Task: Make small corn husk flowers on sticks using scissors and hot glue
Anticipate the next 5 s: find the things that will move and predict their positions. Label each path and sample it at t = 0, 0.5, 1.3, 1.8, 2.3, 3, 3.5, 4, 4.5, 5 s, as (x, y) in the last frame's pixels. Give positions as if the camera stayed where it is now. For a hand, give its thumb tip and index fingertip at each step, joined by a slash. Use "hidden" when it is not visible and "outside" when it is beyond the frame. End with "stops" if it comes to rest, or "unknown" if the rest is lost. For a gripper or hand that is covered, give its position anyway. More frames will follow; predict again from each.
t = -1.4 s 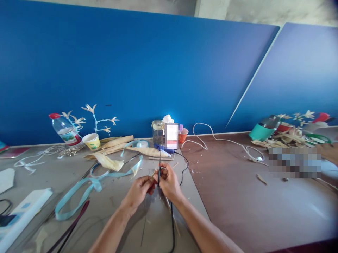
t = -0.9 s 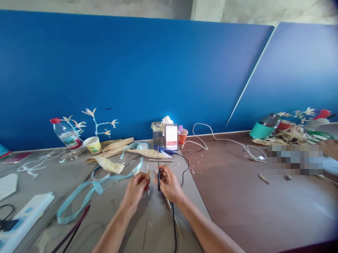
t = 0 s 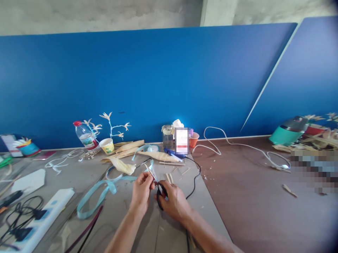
black-handled scissors: (158, 187) (158, 187) (158, 188) (165, 183) (158, 188) (157, 189) (158, 188) (158, 188) (158, 189) (161, 188)
right hand: (160, 196)/(158, 186) (158, 197)/(156, 188) (158, 196)/(155, 190) (164, 187)/(162, 181) (158, 198)/(156, 188) (158, 199)/(156, 190) (159, 198)/(156, 188) (159, 197)/(156, 189) (158, 197)/(155, 189) (161, 193)/(158, 188)

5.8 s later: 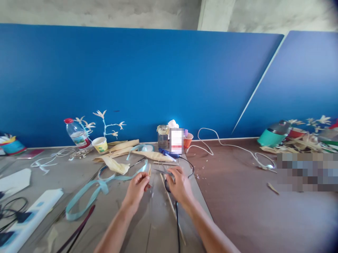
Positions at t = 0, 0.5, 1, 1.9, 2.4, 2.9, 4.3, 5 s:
corn husk petal strip: (149, 170) (161, 180) (162, 181) (160, 181) (156, 177) (153, 173) (158, 177) (157, 184)
wooden stick: (172, 208) (172, 208) (172, 208) (172, 208) (172, 208) (171, 209) (185, 191) (182, 192)
left hand: (150, 177)/(150, 180) (160, 184)/(159, 190) (158, 187)/(158, 192) (158, 185)/(158, 191) (152, 181)/(153, 186) (150, 178)/(150, 183) (155, 181)/(154, 187) (155, 185)/(158, 188)
right hand: (167, 176)/(166, 171) (161, 177)/(165, 184) (163, 180)/(166, 184) (161, 182)/(166, 185) (178, 168)/(183, 177) (168, 199)/(168, 199) (158, 182)/(162, 188) (162, 180)/(172, 196)

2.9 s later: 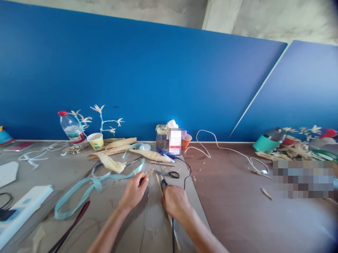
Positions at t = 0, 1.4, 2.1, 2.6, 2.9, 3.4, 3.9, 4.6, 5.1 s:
corn husk petal strip: (151, 173) (155, 177) (154, 184) (154, 172) (156, 172) (154, 182) (152, 170) (153, 176) (150, 175)
wooden stick: (167, 210) (183, 193) (181, 194) (187, 190) (185, 190) (181, 191) (187, 184) (183, 190) (182, 185)
left hand: (148, 178)/(147, 183) (152, 181)/(152, 187) (152, 185)/(155, 188) (151, 178)/(150, 182) (154, 179)/(153, 183) (151, 184)/(153, 185) (149, 178)/(149, 181) (153, 180)/(154, 183) (147, 180)/(150, 183)
right hand: (164, 199)/(165, 200) (155, 182)/(159, 188) (160, 181)/(170, 197) (161, 174)/(163, 183) (158, 175)/(161, 186) (157, 180)/(169, 194) (166, 172)/(173, 186) (157, 176)/(163, 192) (169, 173)/(178, 193)

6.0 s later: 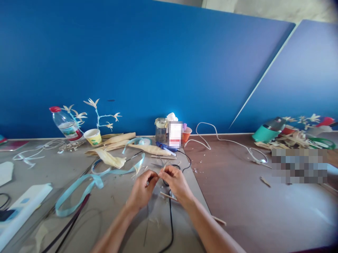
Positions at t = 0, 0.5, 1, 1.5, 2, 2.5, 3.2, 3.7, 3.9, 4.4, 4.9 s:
corn husk petal strip: (162, 171) (165, 169) (163, 170) (163, 168) (163, 169) (157, 174) (154, 172) (151, 171) (154, 171) (156, 172) (157, 173)
left hand: (157, 177)/(158, 181) (137, 169)/(138, 173) (141, 180)/(142, 182) (143, 175)/(144, 177) (147, 175)/(150, 172) (142, 166)/(144, 166) (140, 167)/(143, 167) (147, 175)/(150, 172) (149, 176)/(152, 173) (150, 178)/(155, 178) (153, 180)/(157, 181)
right hand: (159, 173)/(160, 175) (165, 168)/(166, 172) (162, 171)/(162, 175) (163, 170)/(163, 175) (164, 169)/(163, 173) (159, 176)/(155, 177) (150, 174)/(150, 176) (157, 170)/(153, 171) (159, 170)/(152, 171) (161, 173)/(152, 169) (161, 174)/(152, 169)

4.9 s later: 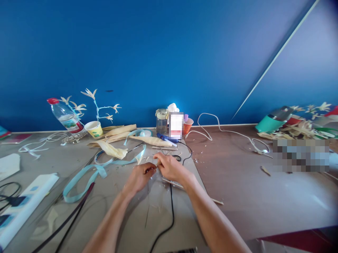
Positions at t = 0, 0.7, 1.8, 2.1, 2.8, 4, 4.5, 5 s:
corn husk petal strip: (157, 164) (161, 153) (158, 155) (158, 155) (152, 154) (155, 159) (154, 161) (146, 155)
left hand: (154, 170)/(157, 171) (151, 162)/(151, 166) (154, 165)/(154, 169) (155, 165)/(155, 167) (151, 161)/(151, 163) (154, 164)/(153, 167) (154, 165)/(153, 168) (146, 160)/(146, 163)
right hand: (162, 165)/(153, 159) (163, 154)/(162, 153) (157, 154)/(157, 154) (156, 154)/(157, 155) (153, 160)/(152, 161) (157, 160)/(155, 161) (158, 161)/(155, 163) (157, 159)/(155, 158)

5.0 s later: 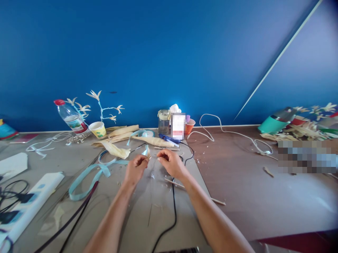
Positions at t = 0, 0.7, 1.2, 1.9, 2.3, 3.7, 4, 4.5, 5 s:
corn husk petal strip: (148, 155) (128, 145) (126, 146) (132, 148) (135, 148) (136, 149) (137, 148) (140, 149) (143, 149)
blue hot glue gun: (170, 140) (170, 140) (170, 140) (170, 140) (170, 141) (164, 143) (174, 147) (161, 168) (161, 168)
left hand: (149, 160)/(149, 163) (131, 153)/(133, 155) (129, 152)/(131, 154) (134, 153)/(136, 155) (137, 154)/(139, 157) (138, 155)/(140, 157) (139, 155)/(141, 157) (141, 157)/(143, 159) (143, 158)/(146, 161)
right hand: (160, 159)/(157, 157) (164, 160)/(160, 161) (166, 150)/(161, 151) (178, 133)/(173, 134) (171, 147)/(169, 137) (173, 147)/(165, 140) (170, 153)/(169, 143) (161, 177)/(159, 172) (160, 176)/(162, 173)

